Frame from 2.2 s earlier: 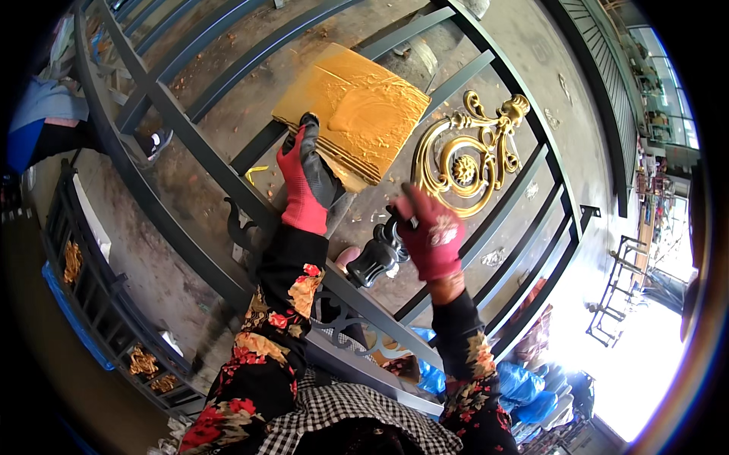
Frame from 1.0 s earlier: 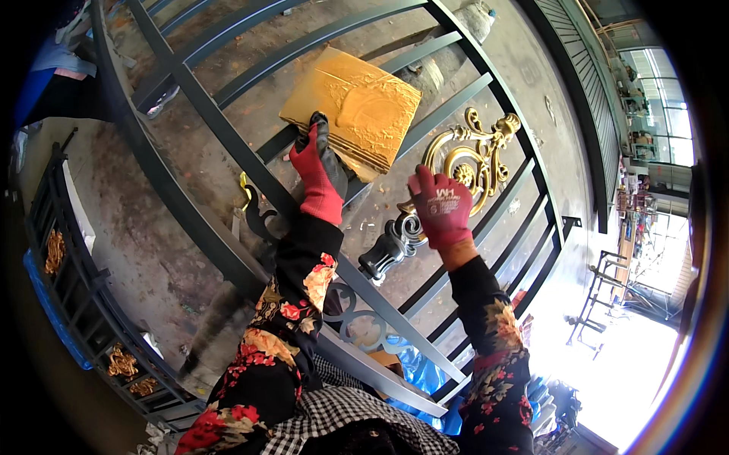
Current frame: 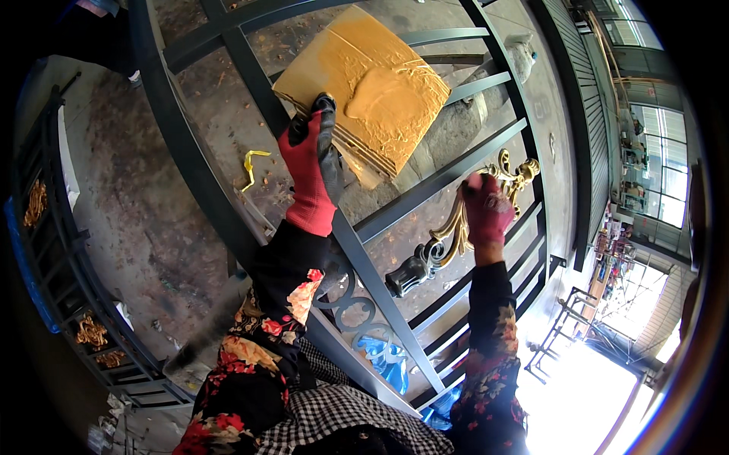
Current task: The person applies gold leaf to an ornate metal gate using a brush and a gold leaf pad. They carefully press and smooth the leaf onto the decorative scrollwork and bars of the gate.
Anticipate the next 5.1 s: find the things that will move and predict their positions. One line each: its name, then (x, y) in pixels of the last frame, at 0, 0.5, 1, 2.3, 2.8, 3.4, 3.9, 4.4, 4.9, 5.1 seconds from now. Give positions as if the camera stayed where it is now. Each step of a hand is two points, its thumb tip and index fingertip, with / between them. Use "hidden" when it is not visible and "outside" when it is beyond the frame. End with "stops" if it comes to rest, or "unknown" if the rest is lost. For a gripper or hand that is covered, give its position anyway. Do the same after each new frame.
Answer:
gold-coated cardboard pad: (362, 93) (363, 96) (377, 108) (398, 126) (411, 139) (415, 142) (414, 144) (418, 146) (415, 145) (421, 146)
small pink sponge applicator: (474, 182) (457, 228) (440, 238) (440, 247) (444, 272) (451, 274) (449, 272) (470, 239) (454, 244) (463, 239)
left hand: (322, 112)/(323, 100) (319, 109)/(321, 101) (337, 111)/(335, 102) (361, 122)/(363, 113) (374, 132)/(378, 123) (381, 127)/(384, 116) (381, 130)/(380, 121) (382, 136)/(383, 126) (378, 132)/(380, 126) (387, 135)/(384, 129)
right hand: (468, 183)/(481, 183) (449, 226)/(464, 222) (433, 237)/(447, 231) (434, 245)/(449, 242) (438, 268)/(451, 264) (445, 269)/(458, 268) (447, 267)/(456, 267) (463, 239)/(473, 240) (453, 240)/(460, 243) (463, 234)/(469, 237)

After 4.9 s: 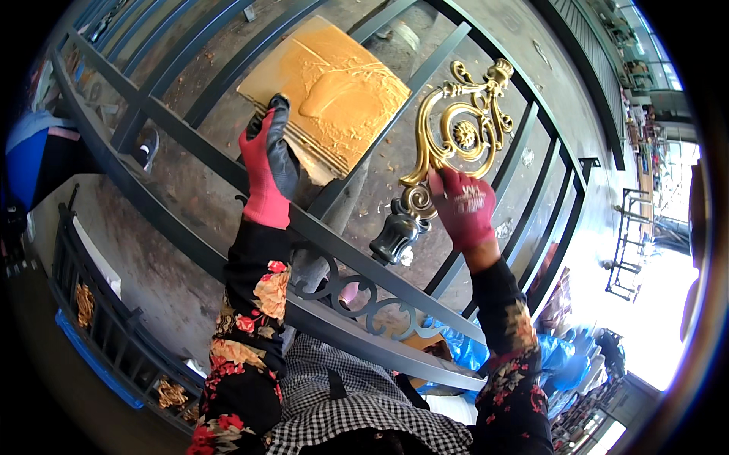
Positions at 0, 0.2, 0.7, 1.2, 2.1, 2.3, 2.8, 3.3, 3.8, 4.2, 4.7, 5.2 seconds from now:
gold-coated cardboard pad: (326, 97) (329, 94) (327, 96) (328, 95) (326, 103) (328, 108) (314, 127) (332, 146) (337, 152) (350, 143) (344, 144) (339, 153)
small pink sponge applicator: (436, 180) (444, 169) (431, 232) (431, 229) (410, 253) (428, 209) (417, 142) (419, 142) (417, 137) (433, 127) (374, 145) (395, 141)
left hand: (276, 105)/(284, 99) (284, 103)/(287, 99) (288, 102)/(292, 104) (283, 102)/(288, 98) (274, 103)/(282, 96) (279, 109)/(290, 100) (273, 126)/(281, 122) (295, 143)/(297, 140) (303, 155)/(303, 152) (317, 139)/(322, 138) (321, 145)/(325, 142) (307, 162)/(310, 157)
right hand: (432, 176)/(443, 176) (439, 164)/(450, 165) (418, 238)/(434, 223) (426, 234)/(443, 219) (403, 253)/(421, 244) (425, 206)/(438, 207) (412, 142)/(419, 139) (416, 146)/(421, 134) (419, 140)/(420, 134) (431, 131)/(436, 120) (375, 151)/(377, 129) (395, 146)/(398, 126)

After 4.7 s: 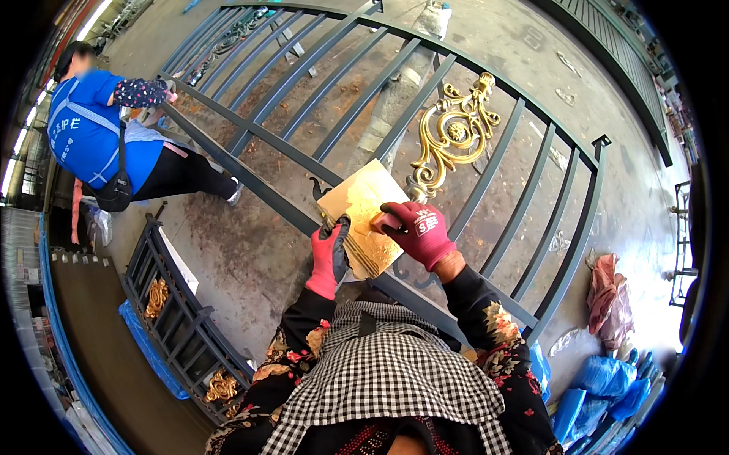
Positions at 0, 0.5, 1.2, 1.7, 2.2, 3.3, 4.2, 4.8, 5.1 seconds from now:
gold-coated cardboard pad: (364, 217) (364, 220) (302, 213) (287, 211) (283, 211) (283, 197) (274, 204) (270, 203) (266, 205)
small pink sponge applicator: (386, 222) (407, 213) (400, 175) (387, 169) (379, 176) (397, 196) (393, 167) (393, 150) (396, 143)
left hand: (344, 222)/(348, 216) (336, 231)/(340, 224) (280, 232)/(286, 228) (266, 232)/(272, 226) (263, 231)/(267, 226) (257, 219)/(263, 213) (255, 225)/(260, 219) (250, 224)/(253, 219) (246, 226)/(249, 221)
right hand: (387, 226)/(389, 207) (408, 217)/(411, 199) (403, 179)/(407, 176) (390, 176)/(393, 170) (384, 180)/(390, 177) (400, 201)/(401, 186) (390, 165)/(400, 163) (391, 155)/(395, 143) (394, 150)/(400, 139)

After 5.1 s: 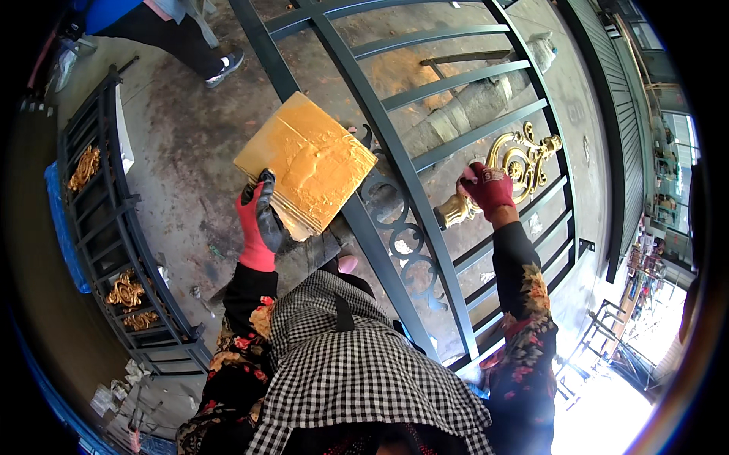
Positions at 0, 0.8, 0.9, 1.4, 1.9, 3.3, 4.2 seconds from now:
gold-coated cardboard pad: (306, 164) (314, 159) (314, 158) (324, 155) (349, 160) (387, 178) (380, 175)
small pink sponge applicator: (469, 174) (472, 175) (469, 186) (472, 205) (448, 232) (471, 213) (474, 213)
left hand: (267, 177)/(272, 171) (274, 172)/(280, 163) (273, 171)/(279, 162) (282, 165)/(285, 156) (309, 163)/(311, 153) (356, 177)/(355, 161) (342, 177)/(346, 164)
right hand: (465, 180)/(475, 173) (469, 182)/(477, 179) (466, 192)/(474, 190) (471, 206)/(478, 205) (444, 236)/(456, 230) (471, 213)/(481, 215) (475, 215)/(481, 218)

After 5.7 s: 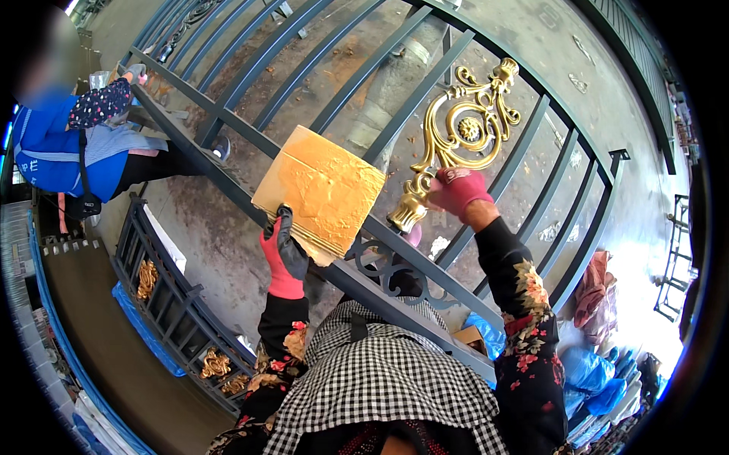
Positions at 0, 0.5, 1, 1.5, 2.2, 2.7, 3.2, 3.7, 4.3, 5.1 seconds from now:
gold-coated cardboard pad: (320, 193) (349, 194) (352, 189) (325, 182) (326, 184) (322, 186) (325, 181) (323, 181) (328, 182) (329, 181)
small pink sponge applicator: (435, 185) (400, 193) (451, 173) (436, 199) (412, 180) (406, 180) (413, 190) (421, 173) (413, 169) (443, 159)
left hand: (285, 213)/(288, 205) (321, 213)/(323, 203) (320, 206)/(320, 198) (293, 198)/(295, 194) (293, 202)/(294, 195) (291, 202)/(293, 195) (289, 202)/(297, 195) (295, 204)/(298, 196) (295, 206)/(299, 196) (295, 199)/(299, 189)
right hand: (434, 194)/(445, 187) (402, 196)/(411, 177) (447, 182)/(455, 165) (438, 202)/(452, 195) (410, 185)/(422, 179) (406, 184)/(417, 179) (416, 195)/(429, 192) (415, 176)/(426, 176) (410, 174)/(422, 174) (434, 164)/(450, 162)

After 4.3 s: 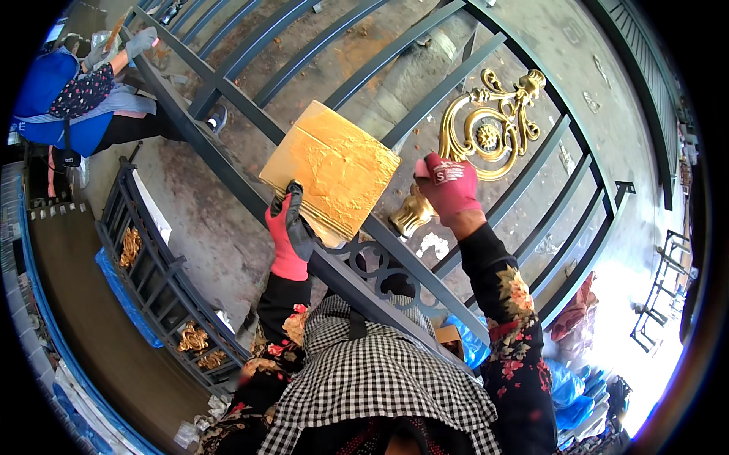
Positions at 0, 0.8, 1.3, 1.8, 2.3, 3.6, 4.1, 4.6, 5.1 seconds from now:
gold-coated cardboard pad: (330, 171) (333, 170) (337, 172) (341, 173) (335, 174) (342, 172) (355, 175) (356, 170) (367, 168)
small pink sponge applicator: (423, 168) (455, 163) (438, 158) (436, 161) (455, 171) (451, 163) (460, 122) (488, 159) (489, 141)
left hand: (293, 194)/(298, 182) (294, 186)/(299, 175) (300, 191)/(306, 183) (304, 188)/(306, 183) (297, 192)/(302, 184) (305, 191)/(309, 184) (318, 191)/(322, 182) (320, 186)/(321, 176) (334, 185)/(332, 175)
right hand: (420, 174)/(431, 175) (446, 167)/(462, 167) (434, 163)/(449, 163) (435, 164)/(447, 165) (445, 174)/(457, 176) (448, 160)/(461, 161) (451, 123)/(469, 124) (480, 157)/(493, 163) (489, 142)/(503, 143)

